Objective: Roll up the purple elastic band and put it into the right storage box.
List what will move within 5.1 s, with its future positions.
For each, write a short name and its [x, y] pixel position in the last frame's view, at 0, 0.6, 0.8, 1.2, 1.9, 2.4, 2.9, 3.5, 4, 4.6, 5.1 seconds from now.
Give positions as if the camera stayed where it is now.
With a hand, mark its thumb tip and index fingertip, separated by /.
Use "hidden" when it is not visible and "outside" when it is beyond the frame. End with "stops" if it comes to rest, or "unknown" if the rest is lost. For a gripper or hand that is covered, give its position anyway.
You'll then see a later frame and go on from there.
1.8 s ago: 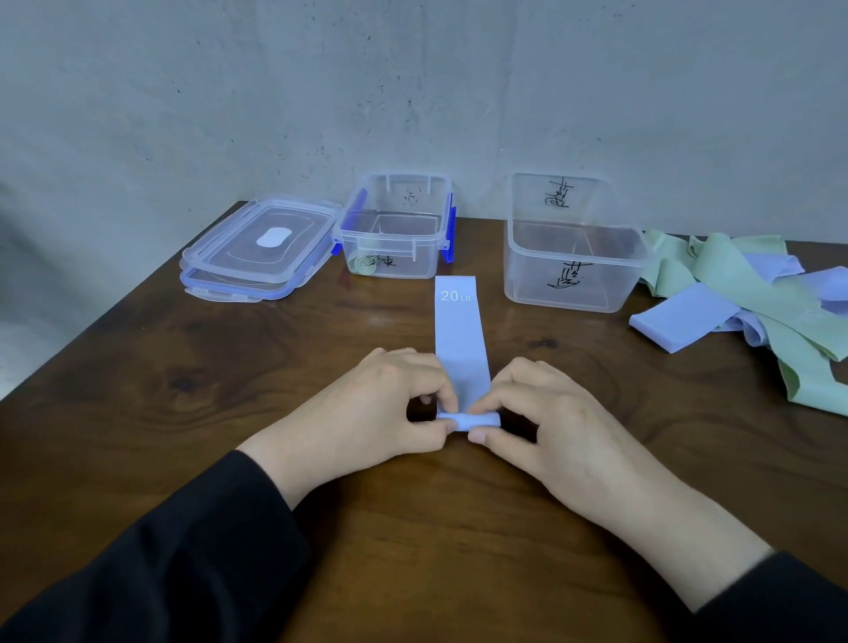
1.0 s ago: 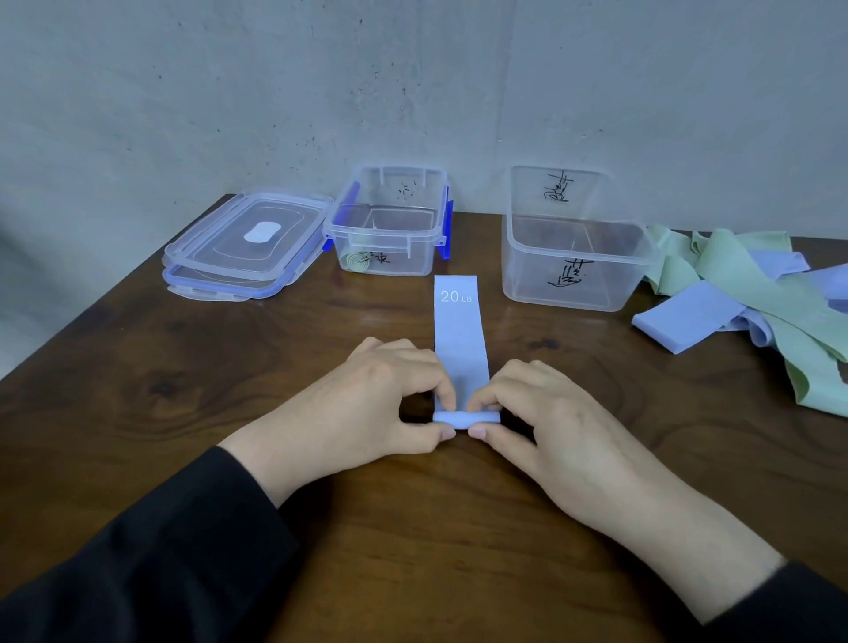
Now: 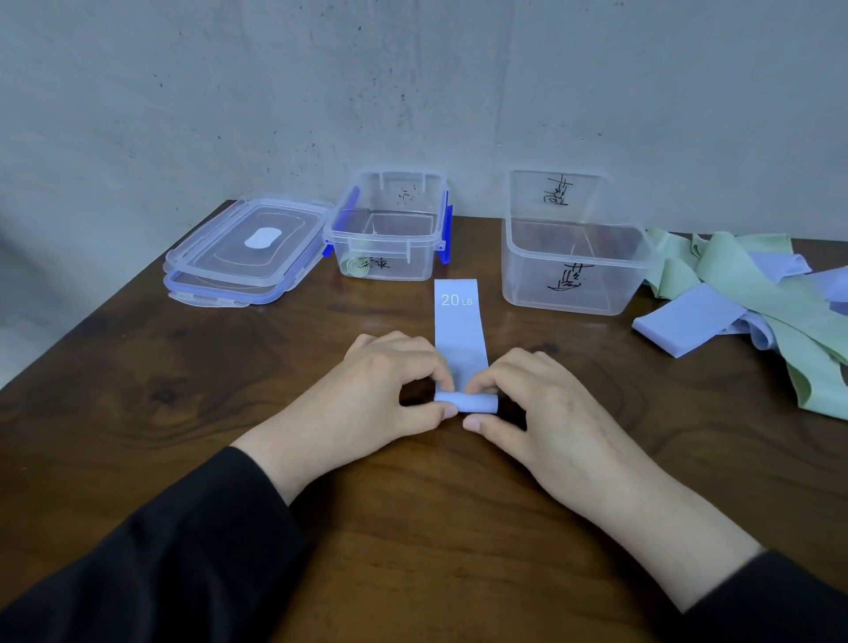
purple elastic band: [461, 357] [461, 367] [462, 365] [459, 371] [458, 371] [455, 375] [448, 378] [445, 379] [446, 385] [444, 384] [441, 370]
left hand: [454, 408]/[450, 398] [440, 362]/[459, 360] [442, 360]/[460, 360] [444, 366]/[454, 358] [443, 357]/[460, 345] [442, 357]/[457, 344] [440, 351]/[456, 346] [408, 334]/[453, 334] [418, 329]/[454, 324] [427, 322]/[451, 313] [417, 309]/[440, 309]
right hand: [465, 416]/[465, 396] [474, 407]/[463, 410] [462, 419]/[453, 392] [466, 415]/[453, 400] [458, 418]/[446, 390] [454, 415]/[442, 393] [456, 408]/[444, 393] [452, 409]/[443, 388] [453, 402]/[450, 391] [452, 392]/[447, 382] [456, 365]/[450, 366]

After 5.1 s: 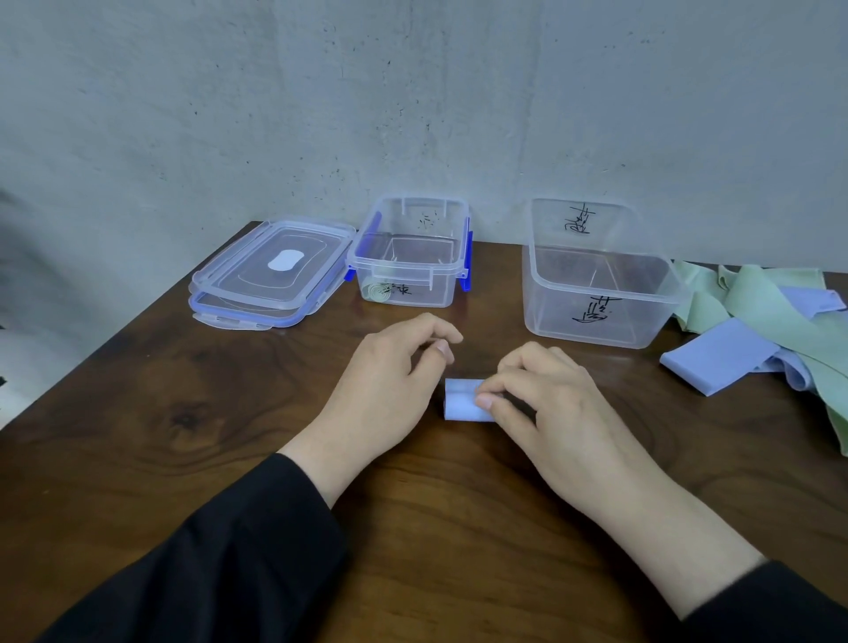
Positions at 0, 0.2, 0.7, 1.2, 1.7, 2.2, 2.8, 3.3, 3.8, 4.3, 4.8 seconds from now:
purple elastic band: [465, 403] [471, 395] [474, 379] [470, 380] [479, 367] [495, 347] [538, 308] [570, 277] [546, 309] stops
left hand: [442, 340]/[465, 341] [443, 343]/[454, 353] [468, 388]/[474, 366] [479, 395]/[483, 362] [480, 343]/[475, 343] [486, 320]/[496, 334] [519, 302]/[537, 305] [534, 317]/[529, 260] [542, 322]/[532, 260] [544, 323]/[532, 260] [529, 316]/[527, 266]
right hand: [481, 400]/[474, 399] [474, 411]/[471, 370] [470, 397]/[466, 356] [468, 402]/[467, 382] [471, 401]/[474, 324] [486, 377]/[504, 309] [539, 336]/[543, 303] [573, 282]/[565, 278] [535, 304]/[537, 306] [546, 305]/[534, 292] [547, 274]/[549, 271]

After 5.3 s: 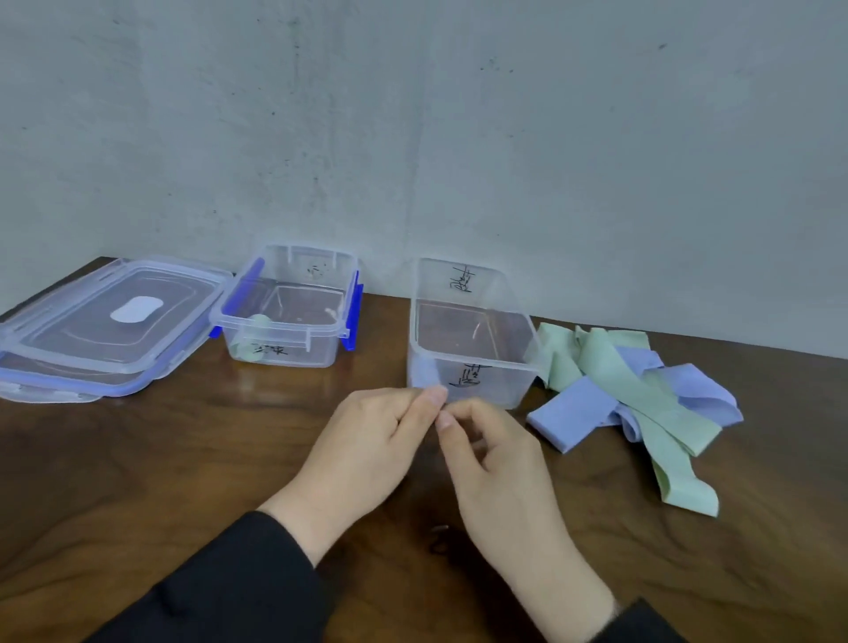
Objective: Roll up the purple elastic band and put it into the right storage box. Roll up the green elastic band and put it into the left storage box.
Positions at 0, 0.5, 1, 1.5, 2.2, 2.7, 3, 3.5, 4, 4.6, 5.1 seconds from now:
green elastic band: [632, 390] [632, 390] [666, 408] [551, 510] [436, 515] [329, 544] [356, 531] [362, 519] [353, 542] [360, 543] [360, 532]
left hand: [439, 385]/[433, 442] [476, 467]/[479, 474] [472, 472]/[477, 475] [420, 472]/[458, 472] [361, 525]/[343, 531] [349, 487]/[355, 448] [373, 474]/[389, 431] [341, 567]/[357, 508] outside outside outside
right hand: [441, 416]/[433, 436] [672, 429]/[652, 410] [729, 441]/[713, 420] [461, 518]/[432, 464] [448, 542]/[444, 477] [408, 601]/[391, 505] [388, 582]/[382, 476] [383, 566]/[373, 483] outside outside outside

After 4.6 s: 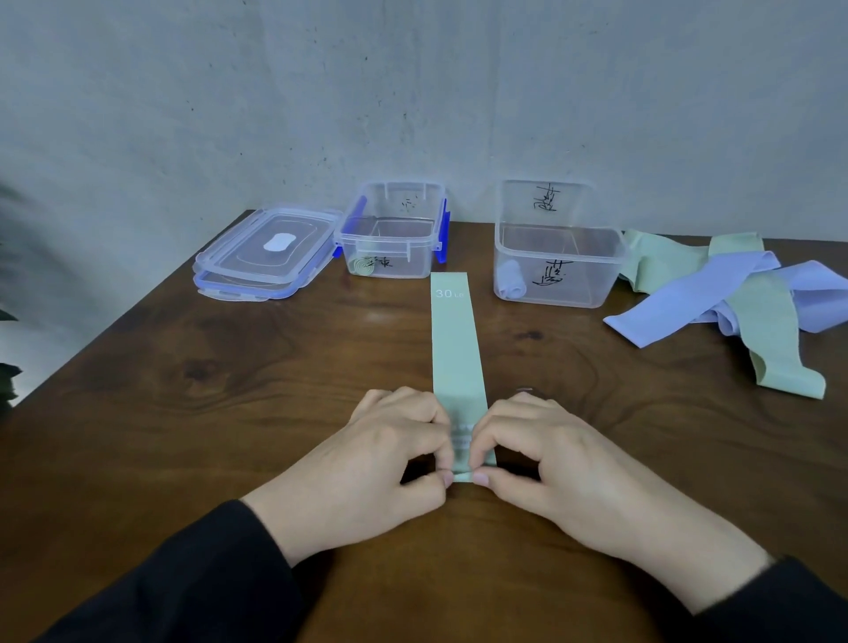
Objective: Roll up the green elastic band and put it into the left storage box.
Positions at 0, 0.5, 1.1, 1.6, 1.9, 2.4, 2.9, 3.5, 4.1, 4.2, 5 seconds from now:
left hand: [452, 476]/[446, 485] [451, 475]/[444, 476] [450, 462]/[442, 466] [452, 462]/[445, 453] [449, 456]/[444, 449] [441, 436]/[446, 431] [446, 428]/[449, 427] [454, 364]/[466, 367] [457, 361]/[461, 364] [457, 361]/[463, 365] [455, 361]/[455, 366]
right hand: [470, 479]/[473, 480] [474, 483]/[467, 479] [476, 458]/[473, 467] [473, 464]/[464, 452] [475, 449]/[472, 454] [471, 439]/[465, 435] [465, 429]/[458, 422] [467, 422]/[455, 422] [465, 416]/[448, 412] [461, 419]/[446, 410] [453, 414]/[440, 404]

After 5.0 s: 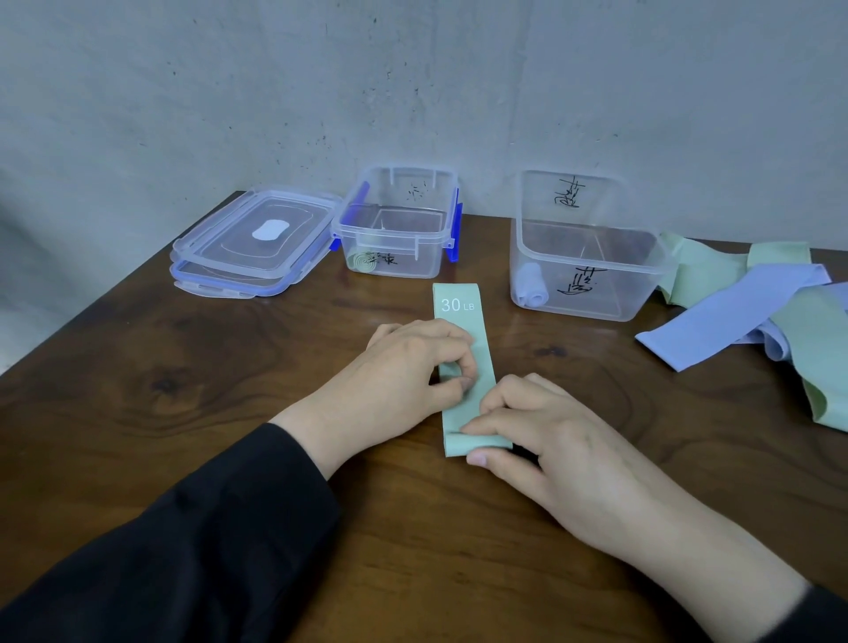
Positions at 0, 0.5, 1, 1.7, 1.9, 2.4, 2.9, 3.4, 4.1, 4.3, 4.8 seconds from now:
green elastic band: [478, 390] [475, 390] [473, 392] [466, 395] [468, 395] [469, 389] [466, 390] [463, 386] stops
left hand: [469, 381]/[468, 388] [471, 379]/[469, 384] [471, 374]/[472, 373] [462, 368]/[470, 371] [464, 369]/[474, 367] [462, 370]/[473, 367] [465, 370]/[473, 362] [457, 360]/[476, 341] [443, 349]/[475, 349] [443, 350]/[475, 350] [434, 342]/[471, 343]
right hand: [469, 455]/[451, 435] [470, 458]/[455, 439] [473, 447]/[451, 423] [471, 448]/[449, 431] [474, 451]/[451, 430] [475, 438]/[458, 426] [470, 434]/[451, 419] [469, 429]/[454, 411] [468, 430]/[450, 413] [464, 431]/[451, 408] [467, 417]/[454, 401]

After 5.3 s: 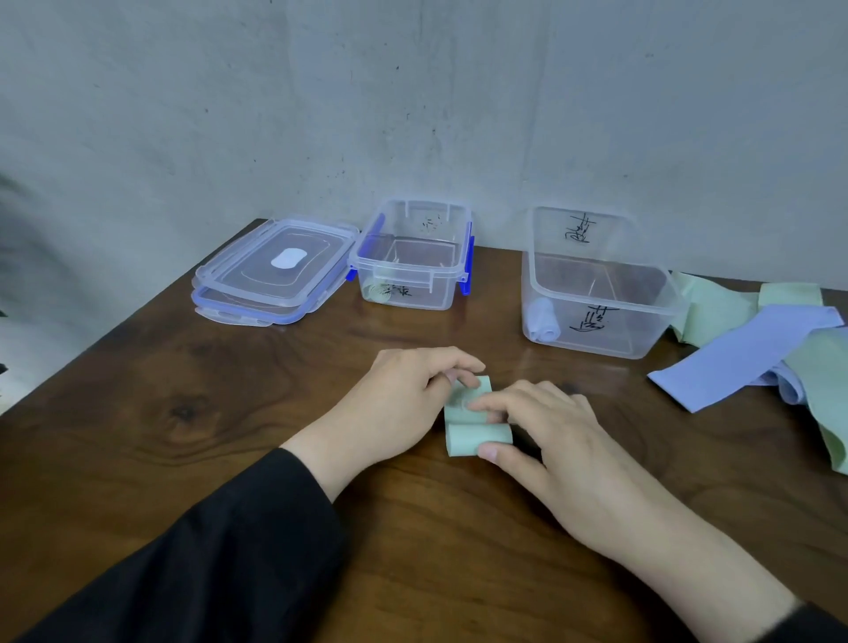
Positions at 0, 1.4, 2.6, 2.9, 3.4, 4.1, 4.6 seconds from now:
green elastic band: [473, 430] [469, 402] [464, 365] [460, 354] [407, 280] [397, 254] [385, 264]
left hand: [450, 366]/[485, 366] [461, 334]/[484, 339] [459, 355]/[471, 333] [454, 333]/[452, 328] [393, 280]/[410, 274] [370, 271]/[346, 222] [372, 272]/[352, 227]
right hand: [478, 446]/[460, 418] [476, 402]/[461, 387] [464, 387]/[469, 348] [461, 388]/[458, 328] [406, 298]/[401, 270] [391, 254]/[388, 253] [380, 249]/[375, 250]

